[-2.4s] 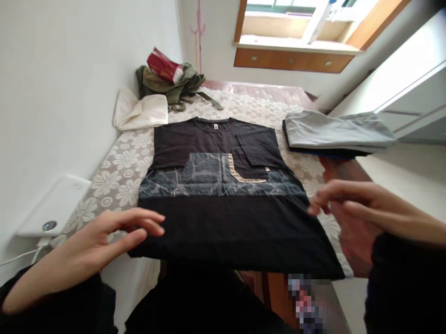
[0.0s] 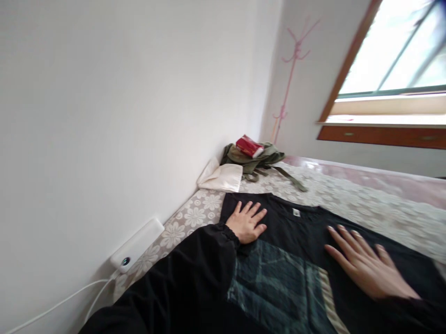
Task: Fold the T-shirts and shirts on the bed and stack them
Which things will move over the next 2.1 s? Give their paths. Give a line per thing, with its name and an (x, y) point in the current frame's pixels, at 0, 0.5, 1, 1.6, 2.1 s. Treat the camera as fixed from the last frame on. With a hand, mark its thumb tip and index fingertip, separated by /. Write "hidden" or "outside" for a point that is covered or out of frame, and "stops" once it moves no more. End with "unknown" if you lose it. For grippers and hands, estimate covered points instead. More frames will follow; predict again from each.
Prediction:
left hand: (266, 228)/(266, 213) (263, 227)/(264, 209) (258, 222)/(264, 217) stops
right hand: (335, 259)/(319, 236) (328, 248)/(327, 230) (334, 248)/(330, 237) (356, 258)/(335, 244) (351, 255)/(333, 243)

